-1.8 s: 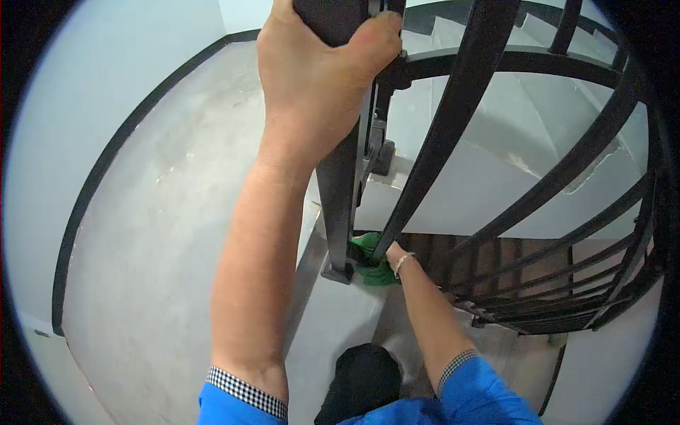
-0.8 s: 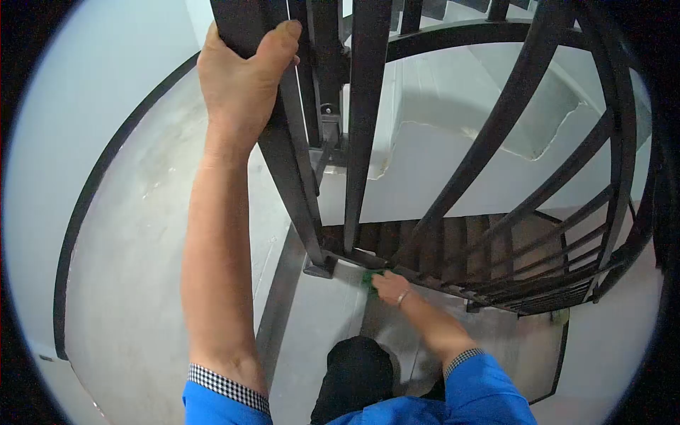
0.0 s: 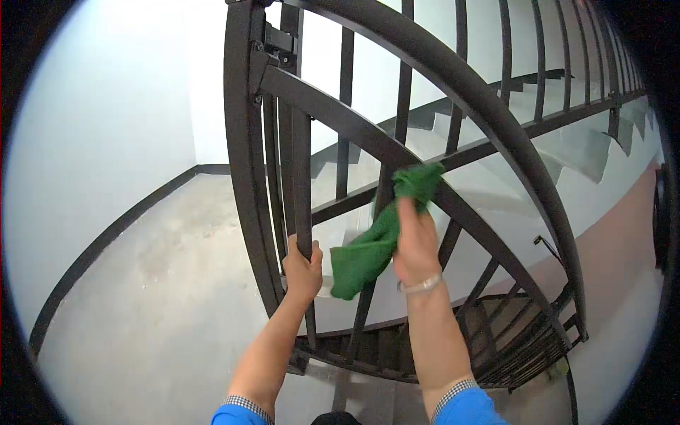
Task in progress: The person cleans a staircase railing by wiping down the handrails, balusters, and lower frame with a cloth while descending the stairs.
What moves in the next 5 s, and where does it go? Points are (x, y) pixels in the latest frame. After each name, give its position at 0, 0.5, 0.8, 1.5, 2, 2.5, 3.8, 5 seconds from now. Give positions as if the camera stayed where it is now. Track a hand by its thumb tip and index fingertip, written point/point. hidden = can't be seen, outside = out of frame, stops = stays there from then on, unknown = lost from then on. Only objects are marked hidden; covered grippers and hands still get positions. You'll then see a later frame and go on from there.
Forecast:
green cleaning cloth: (382, 232) (359, 313) (366, 367) (354, 347) (359, 357) (370, 382) (419, 345) (449, 306)
left hand: (316, 245)/(306, 239) (318, 211)/(308, 210) (364, 199)/(351, 200) (321, 201)/(314, 203) (318, 205)/(305, 204) (316, 208)/(308, 210) (409, 352)/(411, 347) (372, 245)/(357, 231)
right hand: (403, 199)/(391, 194) (350, 297)/(357, 296) (367, 367)/(375, 352) (354, 333)/(350, 326) (363, 363)/(363, 355) (366, 376)/(368, 373) (421, 358)/(421, 340) (438, 294)/(438, 284)

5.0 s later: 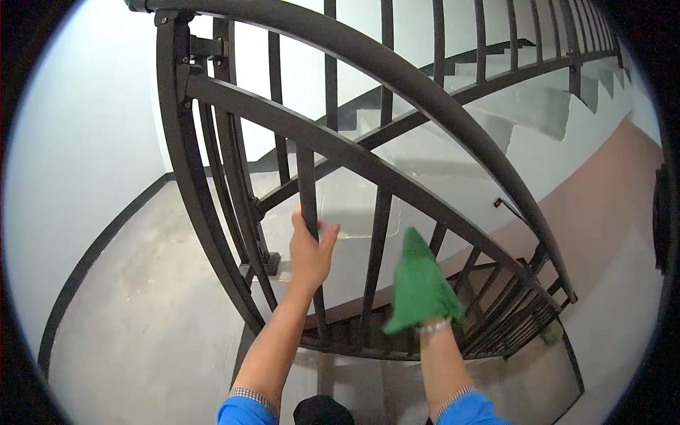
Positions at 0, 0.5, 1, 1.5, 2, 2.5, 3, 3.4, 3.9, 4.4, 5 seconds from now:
green cleaning cloth: (421, 286) (381, 243) (369, 355) (390, 347) (382, 357) (377, 357) (381, 360) (443, 362) (424, 262) (398, 359) (407, 356)
left hand: (327, 228)/(309, 215) (328, 220)/(314, 211) (357, 196)/(345, 188) (350, 201)/(337, 191) (373, 188)/(360, 182) (354, 191)/(345, 185) (338, 196)/(327, 193) (351, 260)/(332, 238) (385, 275)/(382, 275) (411, 255)/(403, 258) (418, 246)/(405, 253)
right hand: (407, 274)/(405, 263) (364, 233)/(370, 228) (357, 348)/(358, 342) (369, 347)/(371, 337) (368, 362)/(368, 355) (363, 357)/(364, 349) (369, 358)/(369, 350) (434, 362)/(431, 346) (421, 254)/(426, 246) (385, 353)/(388, 351) (402, 350)/(403, 347)

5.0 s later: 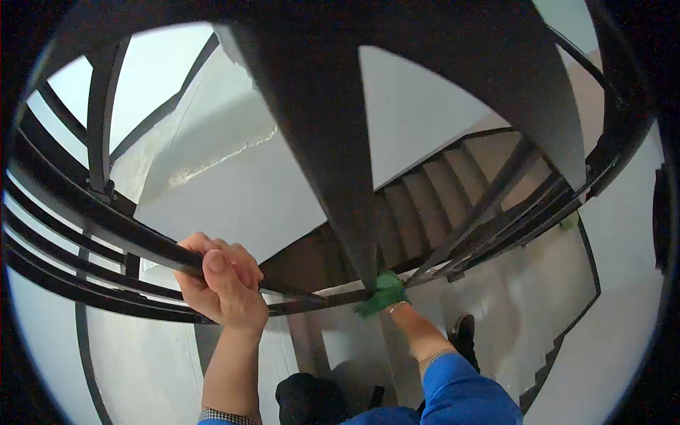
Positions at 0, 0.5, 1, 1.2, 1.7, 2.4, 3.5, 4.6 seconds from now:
green cleaning cloth: (384, 293) (399, 281) (391, 290) (396, 299) (392, 315) (448, 241) (443, 281) (462, 316)
left hand: (195, 255)/(204, 253) (187, 254)/(199, 261) (189, 256)/(200, 258) (186, 272)/(207, 276) (192, 296)/(192, 291) (321, 378)/(232, 344) (355, 222)/(326, 250) (386, 281)/(374, 285)
right hand: (375, 286)/(376, 281) (376, 275)/(377, 269) (382, 286)/(384, 279) (380, 301)/(382, 293) (372, 319)/(374, 303) (430, 240)/(432, 216) (426, 277)/(420, 267) (452, 308)/(450, 293)

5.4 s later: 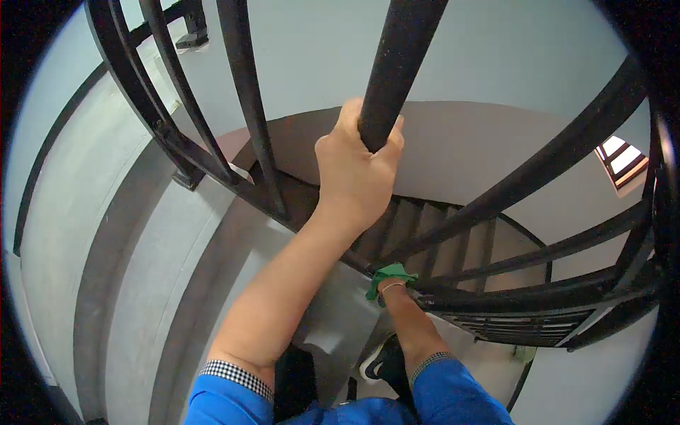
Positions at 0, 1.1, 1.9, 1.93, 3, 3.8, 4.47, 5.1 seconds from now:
green cleaning cloth: (390, 278) (358, 273) (368, 281) (373, 284) (477, 253) (436, 301) (421, 286) (410, 282)
left hand: (395, 126)/(379, 122) (395, 121)/(383, 129) (368, 125)/(355, 133) (361, 126)/(349, 134) (502, 191)/(494, 153) (541, 162)/(534, 147) (570, 152)/(564, 135) (566, 141)/(552, 124)
right hand: (367, 265)/(368, 255) (355, 270)/(365, 264) (377, 293)/(381, 286) (376, 295)/(380, 286) (480, 239)/(484, 239) (423, 293)/(423, 290) (400, 287)/(403, 284) (406, 291)/(408, 288)

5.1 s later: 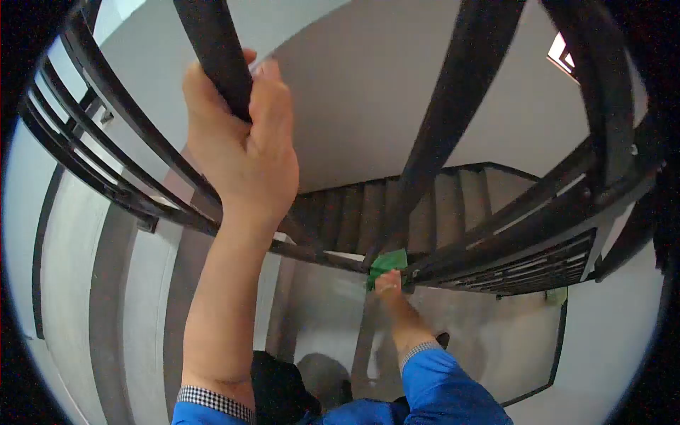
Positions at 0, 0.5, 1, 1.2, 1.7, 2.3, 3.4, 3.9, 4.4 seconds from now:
green cleaning cloth: (387, 266) (390, 328) (474, 192) (445, 214) (398, 278) (407, 283) (392, 290) (388, 303) (384, 310)
left hand: (264, 59)/(247, 58) (231, 89)/(219, 90) (225, 124)/(217, 119) (232, 114)/(223, 110) (256, 90)/(245, 87) (308, 59)/(287, 53) (277, 73)/(265, 69) (253, 75)/(241, 73) (236, 82)/(230, 85)
right hand: (384, 275)/(387, 272) (397, 323)/(398, 313) (485, 180)/(496, 165) (461, 199)/(470, 188) (391, 268)/(392, 265) (394, 276)/(398, 265) (395, 284)/(395, 282) (404, 291)/(398, 286) (400, 318)/(399, 306)

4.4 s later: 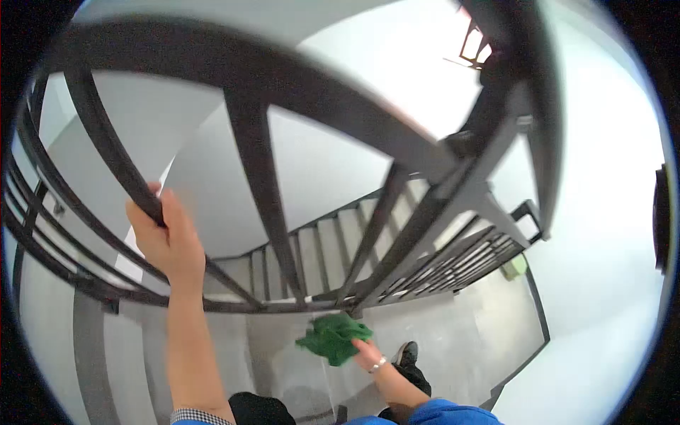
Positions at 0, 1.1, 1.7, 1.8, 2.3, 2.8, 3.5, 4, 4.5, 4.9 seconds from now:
green cleaning cloth: (335, 337) (483, 225) (318, 116) (401, 182) (477, 196) (412, 245) (406, 257) (499, 240) (503, 227) (454, 168)
left hand: (166, 192)/(162, 192) (301, 210)/(289, 212) (297, 210)/(285, 204) (298, 211)/(287, 206) (298, 208)/(283, 208) (296, 205)/(283, 212) (294, 206)/(282, 210) (298, 212)/(286, 216) stops
right hand: (351, 339)/(347, 330) (437, 211)/(452, 168) (297, 119)/(301, 96) (375, 160)/(385, 121) (428, 199)/(438, 186) (410, 228)/(419, 216) (385, 246)/(398, 237) (478, 224)/(492, 200) (492, 191)/(498, 169) (463, 189)/(465, 152)

